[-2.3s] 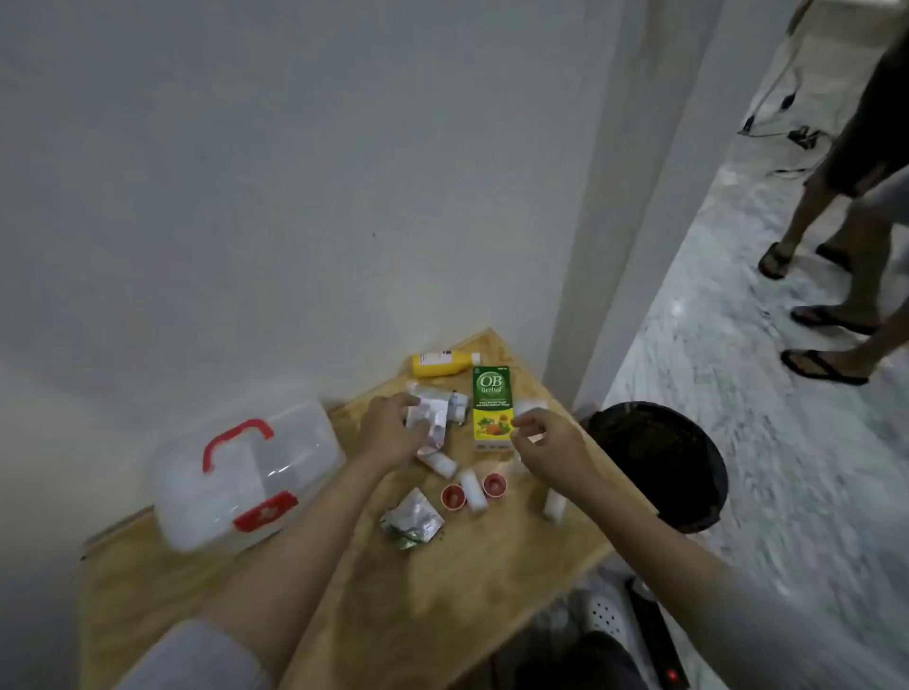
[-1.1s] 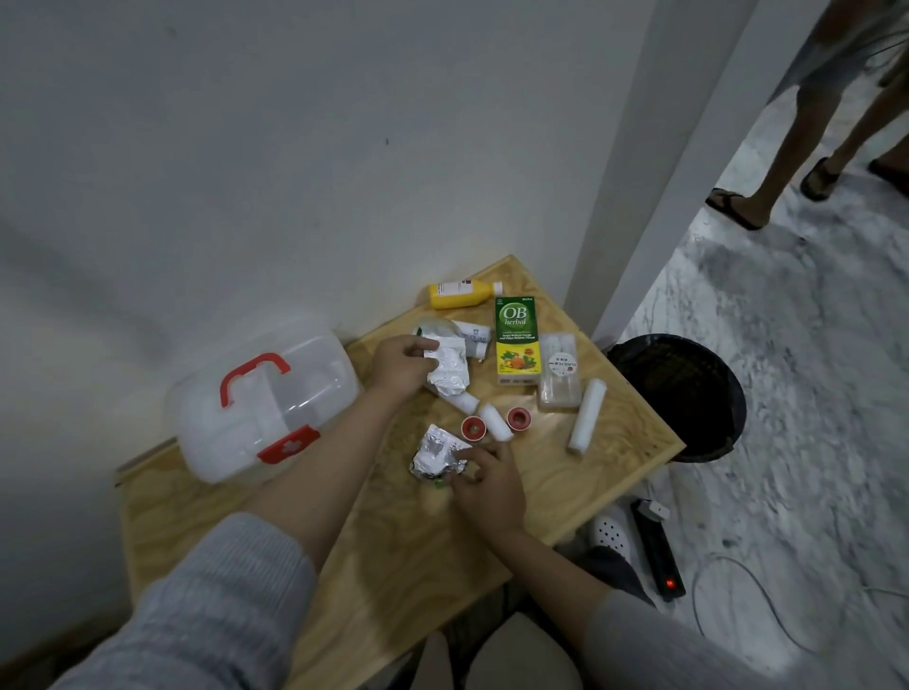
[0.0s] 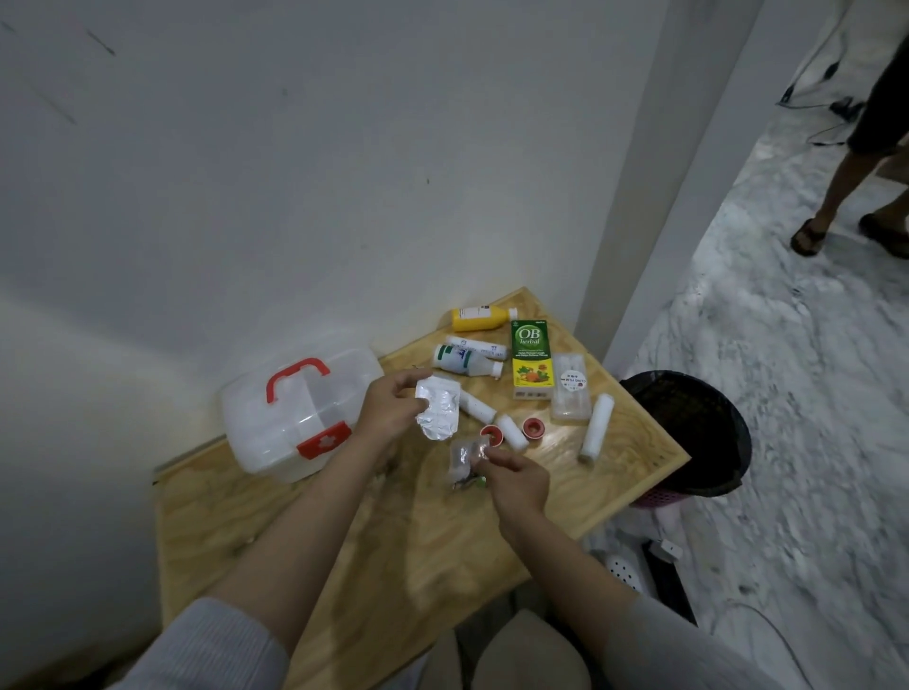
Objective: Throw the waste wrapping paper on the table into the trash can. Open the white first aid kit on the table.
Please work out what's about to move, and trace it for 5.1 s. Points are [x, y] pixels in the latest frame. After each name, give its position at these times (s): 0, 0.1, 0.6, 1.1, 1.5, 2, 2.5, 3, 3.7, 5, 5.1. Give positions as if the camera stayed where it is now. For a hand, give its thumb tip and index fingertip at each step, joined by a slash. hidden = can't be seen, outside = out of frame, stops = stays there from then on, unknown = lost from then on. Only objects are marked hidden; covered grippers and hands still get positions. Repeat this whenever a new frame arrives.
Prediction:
white foil wrapper: [439, 407] [447, 393] [605, 338] [718, 369] [726, 387] hidden hidden hidden hidden hidden hidden
silver foil wrapper: [466, 460] [472, 443] [682, 378] [776, 385] hidden hidden hidden hidden hidden hidden hidden
white first aid kit with clear lid and red handle: [301, 413] [301, 413] [301, 413] [301, 413] [301, 413] [301, 413] [301, 413] [319, 408] [316, 409] [328, 405] [327, 401]
left hand: [423, 406]/[431, 373] [431, 393]/[439, 359] [583, 340]/[605, 303] [718, 360]/[711, 345] [706, 375]/[681, 365] [629, 325]/[606, 303] [334, 387]/[326, 372] [305, 455]/[282, 424] [309, 464]/[281, 427] [314, 462]/[250, 448] [313, 461]/[250, 448]
right hand: [472, 462]/[481, 450] [482, 454]/[491, 434] [686, 403]/[705, 384] [773, 396]/[785, 388] [776, 415]/[777, 415] [671, 346]/[671, 341] [415, 349]/[409, 334] [353, 430]/[335, 394] [342, 442]/[334, 394] [297, 335]/[327, 333] [296, 312]/[328, 314]

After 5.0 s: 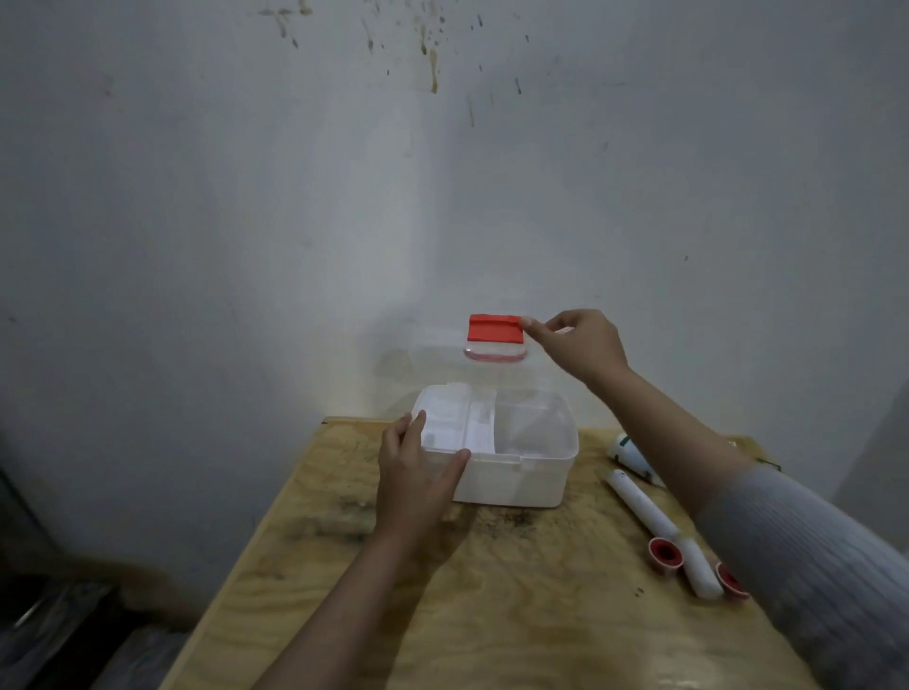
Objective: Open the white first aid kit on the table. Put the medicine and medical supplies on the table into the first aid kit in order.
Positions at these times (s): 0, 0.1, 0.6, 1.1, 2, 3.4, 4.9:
green and yellow OB Herbal box: [752, 489] [752, 489] [752, 489] [744, 500] [606, 397] [509, 438] [509, 438]
clear plastic case with round label: [807, 557] [807, 557] [807, 557] [807, 557] [807, 557] hidden [694, 437]
right hand: [522, 313]/[538, 338] [529, 299]/[546, 326] [564, 326]/[575, 313] [731, 478]/[750, 462] [649, 422]/[636, 392] [529, 411]/[527, 404] [728, 464]/[742, 456]

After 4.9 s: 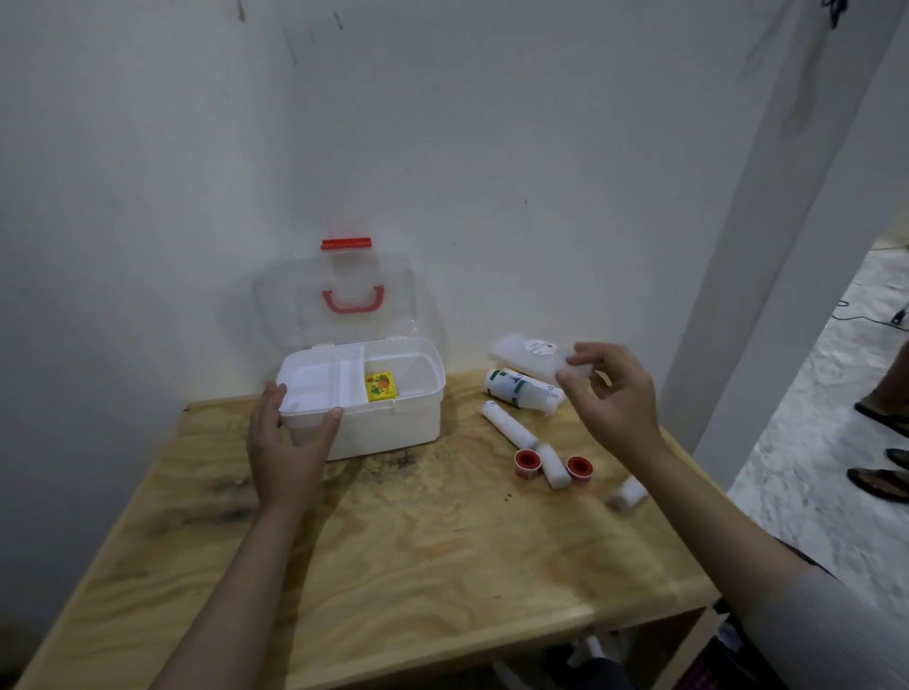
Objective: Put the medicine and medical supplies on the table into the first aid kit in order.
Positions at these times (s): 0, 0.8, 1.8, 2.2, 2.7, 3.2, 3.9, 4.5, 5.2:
clear plastic case with round label: [535, 356] [380, 371] [406, 376] [415, 378] [415, 378] hidden hidden hidden hidden
white bottle with green label: [523, 391] [523, 391] [523, 391] [523, 391] [517, 386] [438, 352] [377, 381] stops
long white bandage roll: [508, 425] [508, 425] [508, 425] [508, 425] [508, 425] [508, 425] [508, 425] [496, 413] [512, 400]
right hand: [561, 373]/[569, 364] [392, 384]/[398, 367] [403, 342]/[397, 334] [531, 368]/[527, 359] [543, 404]/[542, 394] [469, 343]/[471, 326] [403, 368]/[399, 358] [501, 432]/[505, 415] [517, 408]/[522, 400]

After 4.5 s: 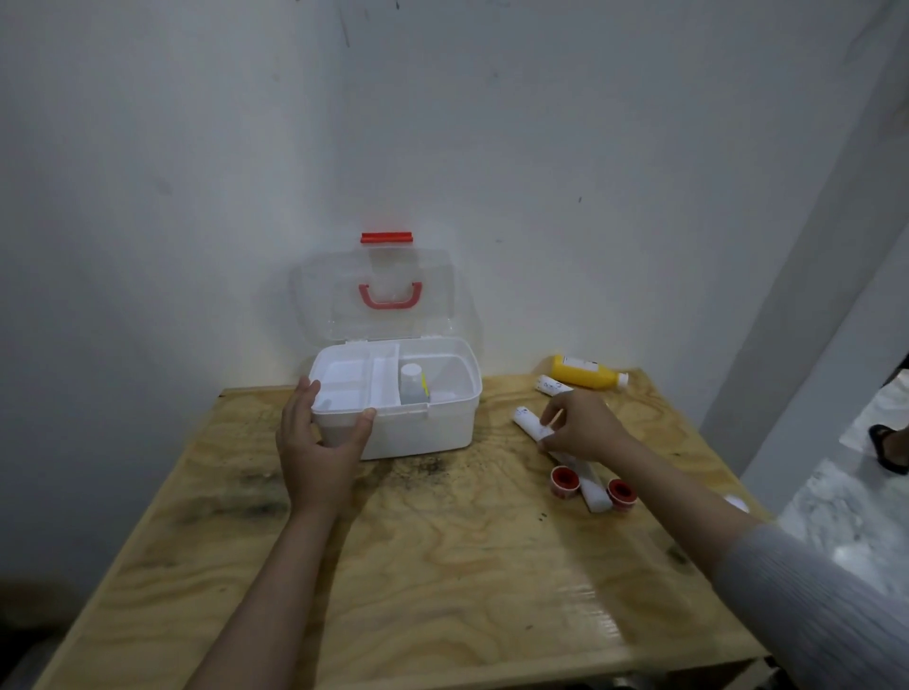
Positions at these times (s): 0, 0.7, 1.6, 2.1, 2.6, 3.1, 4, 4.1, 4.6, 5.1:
white printed tube: [554, 387] [556, 388] [439, 360] stops
long white bandage roll: [534, 425] [551, 412] [451, 375] [451, 368] [452, 375] [452, 375] hidden hidden hidden hidden
yellow bottle with white cap: [587, 373] [587, 373] [587, 373] [587, 373] [587, 373] [589, 376] [475, 356] [465, 362] [450, 375] [450, 375]
wrapped white gauze roll: [734, 505] [734, 505] [734, 505] [734, 505] [734, 505] [734, 505] [734, 505] [734, 505] [734, 505] [725, 532]
right hand: [538, 445]/[543, 427] [557, 420]/[562, 412] [466, 374]/[439, 355] [458, 359]/[438, 340] [586, 363]/[582, 355] [611, 394]/[615, 384] [504, 340]/[506, 319] [477, 340]/[476, 323] [491, 372]/[482, 351] [669, 532]/[688, 526]

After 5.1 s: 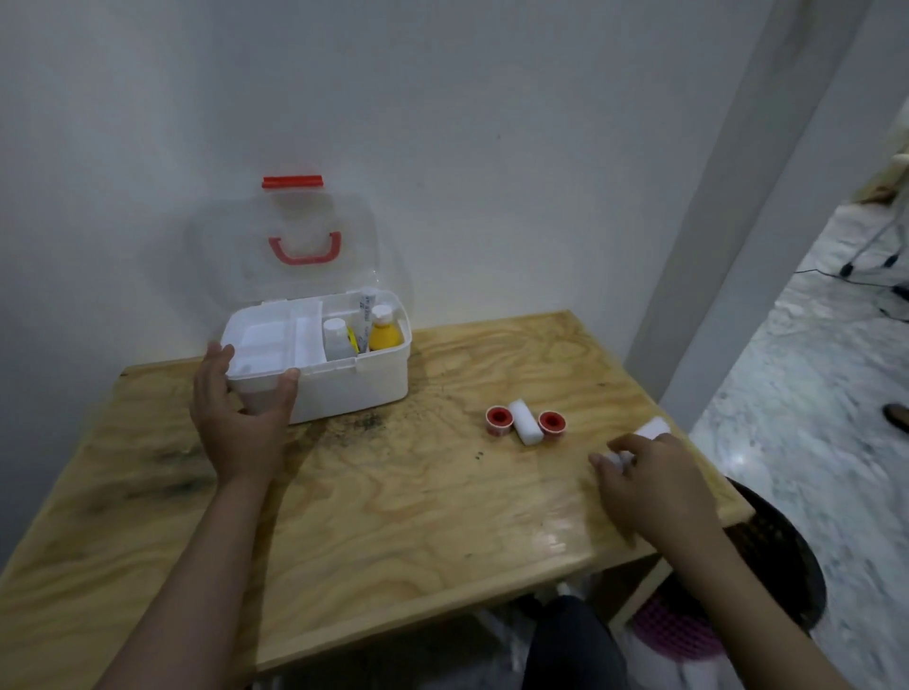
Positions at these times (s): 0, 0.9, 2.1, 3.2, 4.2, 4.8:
wrapped white gauze roll: [636, 442] [325, 307] [296, 337] stops
red and white tape roll: [551, 424] [551, 424] [551, 424] [531, 405] [488, 397] [445, 351]
red and white tape roll: [498, 420] [498, 420] [498, 420] [498, 420] [499, 424] [456, 378]
left hand: [287, 372]/[234, 348] [292, 372]/[235, 343] [263, 358]/[203, 330] [289, 372]/[239, 347] stops
right hand: [593, 453]/[610, 447] [339, 323]/[344, 313] [407, 373]/[406, 359] [520, 414]/[516, 407] [500, 419]/[487, 410] [459, 370]/[456, 360]

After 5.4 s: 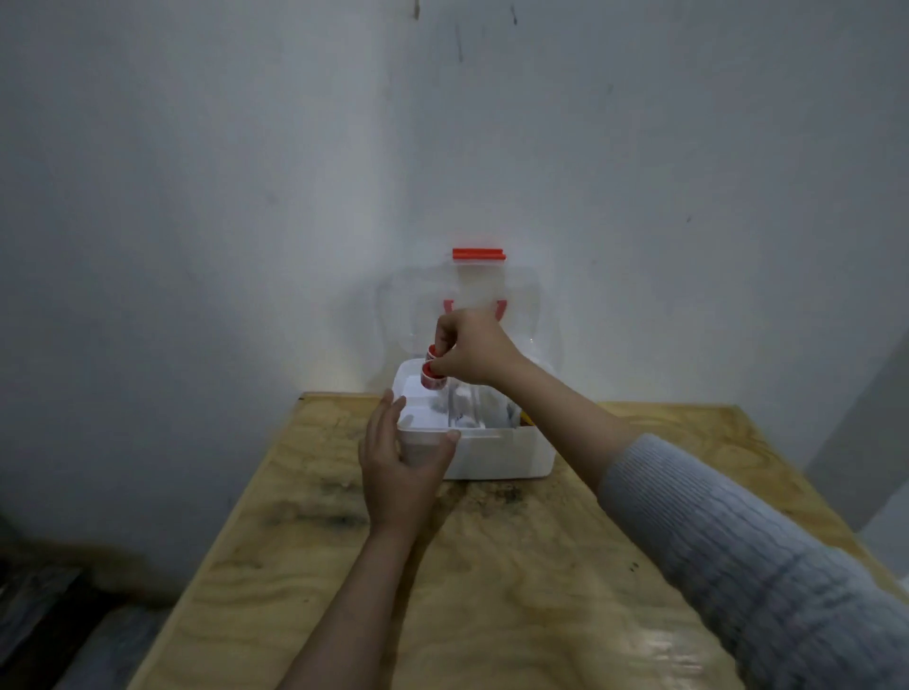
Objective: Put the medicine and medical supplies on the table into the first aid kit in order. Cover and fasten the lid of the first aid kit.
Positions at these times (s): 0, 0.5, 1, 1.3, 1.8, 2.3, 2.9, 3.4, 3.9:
red and white tape roll: [436, 354] [425, 386] [428, 379] stops
red and white tape roll: [432, 376] [410, 387] stops
short white bandage roll: hidden hidden hidden hidden [694, 536] [624, 441] [427, 410] stops
right hand: [431, 371]/[442, 359] [424, 372]/[424, 363] [423, 387]/[414, 390] [456, 353]/[440, 348] [678, 533]/[687, 507] [623, 458]/[629, 441] [441, 395]/[430, 383] [573, 260]/[590, 234] [543, 303]/[550, 273]

